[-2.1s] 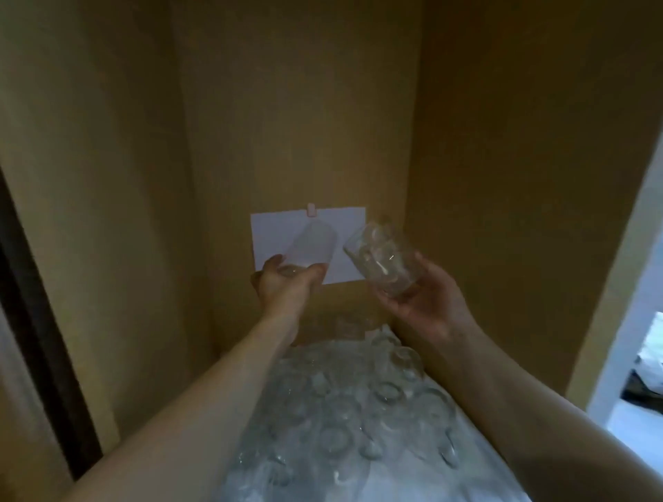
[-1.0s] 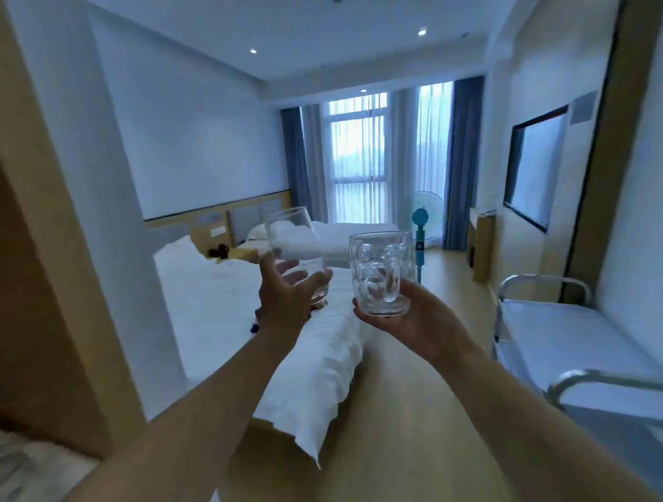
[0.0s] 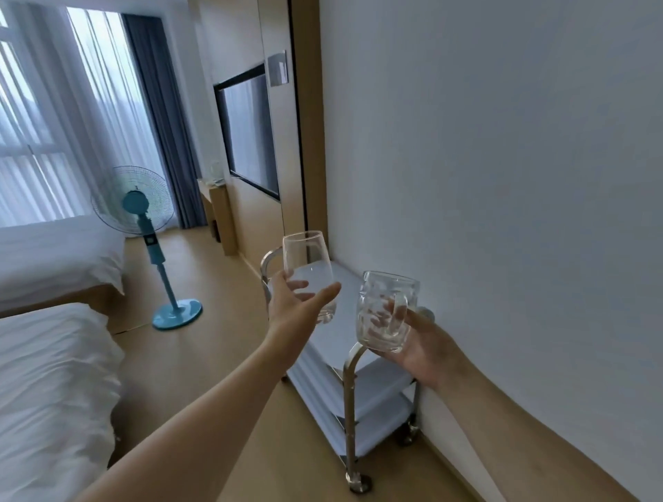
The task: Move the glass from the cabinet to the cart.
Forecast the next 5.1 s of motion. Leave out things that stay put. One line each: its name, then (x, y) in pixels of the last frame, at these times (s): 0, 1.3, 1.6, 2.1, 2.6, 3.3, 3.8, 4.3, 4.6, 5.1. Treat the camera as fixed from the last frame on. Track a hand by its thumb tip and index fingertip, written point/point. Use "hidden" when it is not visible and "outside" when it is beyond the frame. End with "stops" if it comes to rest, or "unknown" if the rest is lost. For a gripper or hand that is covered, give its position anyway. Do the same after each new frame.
tall smooth clear glass: (310, 274) (261, 248) (255, 241) (250, 234) (270, 242) (300, 249) (303, 250) (298, 252) (286, 251) (256, 267)
dimpled glass mug with handle: (386, 311) (300, 262) (287, 252) (281, 256) (299, 262) (326, 260) stops
left hand: (338, 283)/(296, 266) (270, 243)/(258, 247) (262, 236)/(254, 240) (254, 232)/(251, 233) (274, 240)/(272, 240) (304, 251)/(299, 247) (307, 255)/(301, 250) (300, 257)/(297, 252) (285, 255)/(285, 251) (250, 271)/(257, 267)
right hand: (391, 309)/(368, 301) (294, 247)/(293, 250) (275, 235)/(280, 241) (265, 239)/(274, 247) (282, 244)/(298, 255) (312, 252)/(330, 250) (315, 257)/(331, 250) (319, 264)/(339, 257) (300, 276)/(317, 274) (255, 296)/(269, 294)

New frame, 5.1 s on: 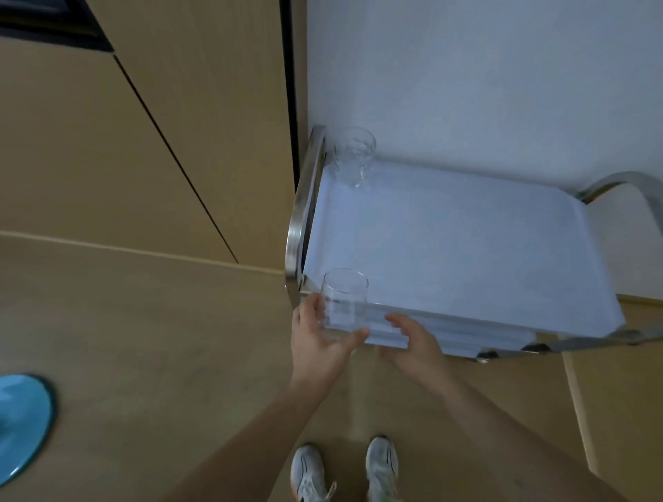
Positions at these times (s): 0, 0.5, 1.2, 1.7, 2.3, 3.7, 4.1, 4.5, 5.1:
tall smooth clear glass: (344, 302) (349, 359) (349, 299) (345, 257) (342, 228) hidden hidden hidden hidden
left hand: (369, 331)/(331, 298) (371, 378)/(342, 355) (365, 310)/(342, 291) (357, 270)/(335, 252) (355, 233)/(333, 219) (355, 307)/(344, 288) (377, 352)/(363, 327) (485, 328)/(458, 286) outside
right hand: (376, 349)/(385, 317) (379, 375)/(390, 343) (366, 317)/(376, 294) (360, 291)/(361, 276) (359, 293)/(361, 276) (363, 303)/(369, 286) (391, 353)/(401, 330) (502, 348)/(511, 309) outside

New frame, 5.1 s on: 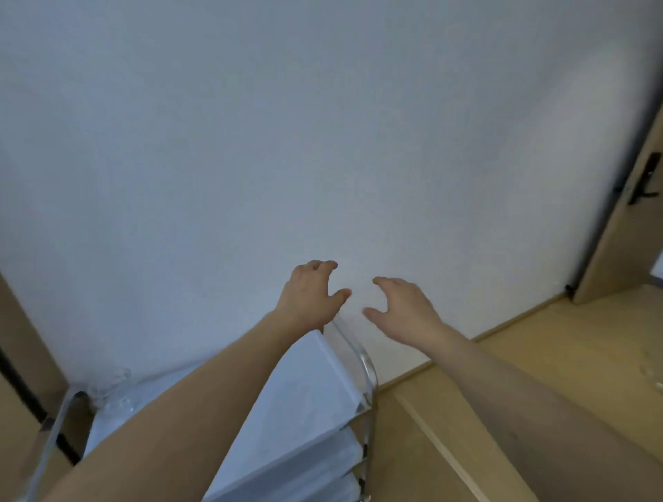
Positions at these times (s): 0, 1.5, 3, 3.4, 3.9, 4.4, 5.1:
left hand: (347, 287)/(332, 262) outside outside outside outside outside unknown
right hand: (364, 306)/(377, 277) outside outside outside outside outside unknown

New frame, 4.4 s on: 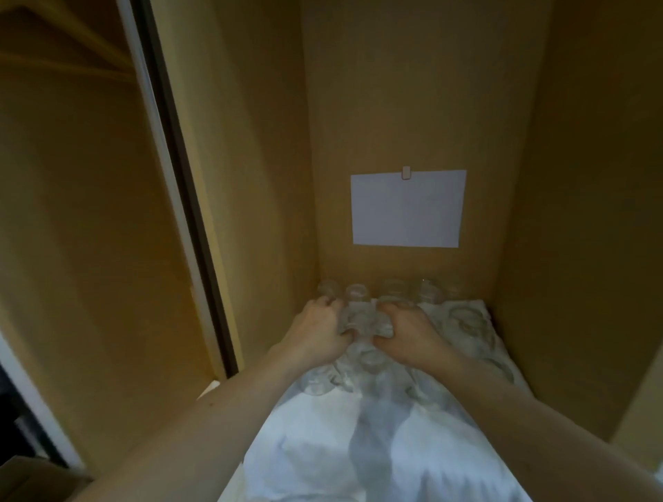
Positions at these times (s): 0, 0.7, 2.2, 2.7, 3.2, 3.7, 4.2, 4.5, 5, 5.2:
dimpled glass mug with handle: hidden hidden hidden (380, 213) (381, 212) (436, 246) outside hidden hidden hidden
tall smooth clear glass: hidden hidden hidden (443, 213) (455, 218) (540, 286) outside hidden hidden hidden
left hand: (355, 330)/(343, 307) (387, 283)/(380, 270) (403, 275)/(400, 270) (377, 201)/(367, 212) (366, 204)/(382, 216) (423, 240)/(449, 248) outside unknown
right hand: (370, 338)/(377, 309) (409, 284)/(418, 273) (410, 265)/(418, 256) (432, 217)/(468, 202) (441, 222)/(446, 227) (481, 308)/(537, 291) outside unknown

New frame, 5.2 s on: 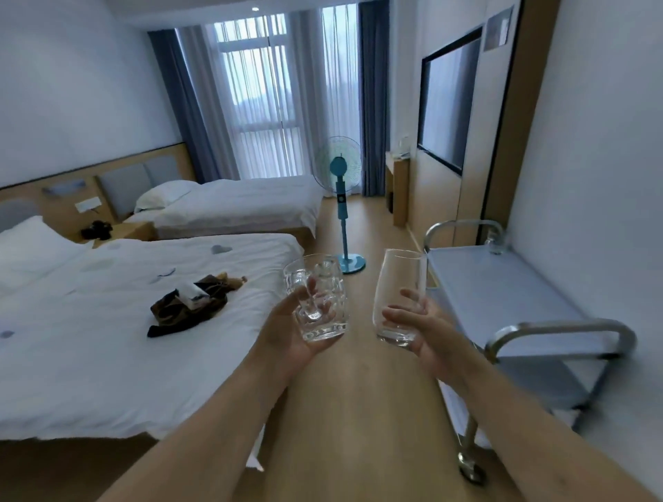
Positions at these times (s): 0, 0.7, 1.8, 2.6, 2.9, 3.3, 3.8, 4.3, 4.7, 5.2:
dimpled glass mug with handle: (316, 297) (350, 257) (427, 232) (432, 220) (450, 228) (478, 241) (503, 252) (509, 250) stops
tall smooth clear glass: (400, 297) (402, 273) (463, 239) (456, 233) (468, 238) (500, 244) (518, 249) (521, 253) (515, 250) (488, 237)
left hand: (324, 289)/(335, 283) (351, 247)/(364, 254) (431, 211)/(434, 232) (437, 206)/(437, 213) (451, 227)/(456, 213) (473, 242)/(486, 228) (493, 252)/(518, 242) (499, 249)/(524, 240) (502, 247)/(527, 236) (488, 234)/(504, 224)
right hand: (382, 317)/(396, 291) (385, 271)/(407, 275) (450, 230)/(465, 244) (446, 226)/(461, 238) (457, 230)/(473, 244) (490, 236)/(503, 249) (509, 238)/(522, 257) (512, 245)/(523, 258) (504, 243)/(518, 255) (479, 228)/(494, 244)

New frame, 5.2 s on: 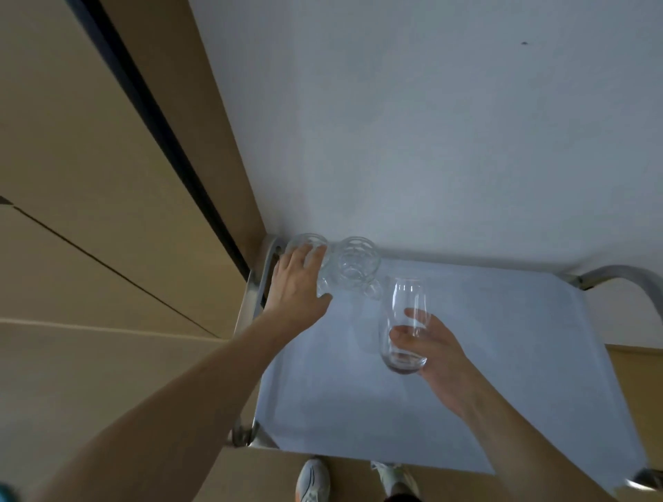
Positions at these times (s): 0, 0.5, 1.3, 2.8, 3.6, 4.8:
tall smooth clear glass: (404, 325) (370, 423) outside (344, 414) (339, 328) (341, 358)
left hand: (330, 293)/(319, 244) (327, 370)/(312, 324) outside (320, 389)/(311, 379) (319, 388)/(313, 382) (323, 396)/(318, 385)
right hand: (393, 340)/(399, 313) (361, 428)/(378, 390) outside (331, 406)/(351, 376) (329, 325)/(350, 304) (347, 408)/(358, 383)

